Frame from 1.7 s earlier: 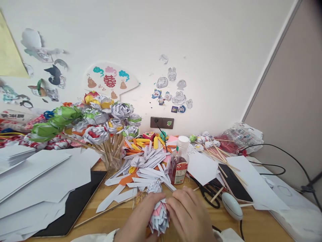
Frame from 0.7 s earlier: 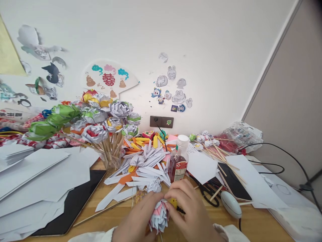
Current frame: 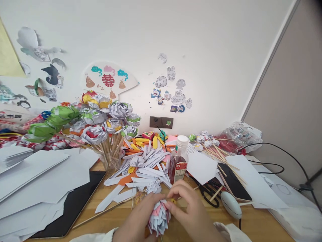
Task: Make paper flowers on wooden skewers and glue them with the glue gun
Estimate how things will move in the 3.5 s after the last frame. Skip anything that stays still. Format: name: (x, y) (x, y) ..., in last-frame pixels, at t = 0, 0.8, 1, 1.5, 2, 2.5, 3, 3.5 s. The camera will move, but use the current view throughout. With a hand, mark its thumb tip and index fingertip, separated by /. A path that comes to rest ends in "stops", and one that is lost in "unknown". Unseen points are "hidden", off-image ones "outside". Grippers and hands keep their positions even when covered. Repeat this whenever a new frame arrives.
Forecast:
white and pink paper flower: (159, 217) (159, 217) (159, 218) (160, 220) (158, 211) (156, 208) (151, 206) (155, 210)
right hand: (167, 200)/(169, 205) (167, 198)/(169, 204) (170, 200)/(168, 201) (166, 202)/(167, 199) (169, 201)/(163, 196) (168, 202)/(161, 193) (167, 207)/(163, 197) (170, 199)/(168, 204)

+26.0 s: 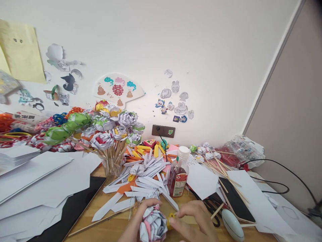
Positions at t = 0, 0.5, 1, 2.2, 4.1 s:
white and pink paper flower: hidden (157, 220) (151, 208) hidden (129, 186)
right hand: (178, 240)/(169, 221) (177, 229)/(168, 217) (182, 213)/(176, 196) unknown

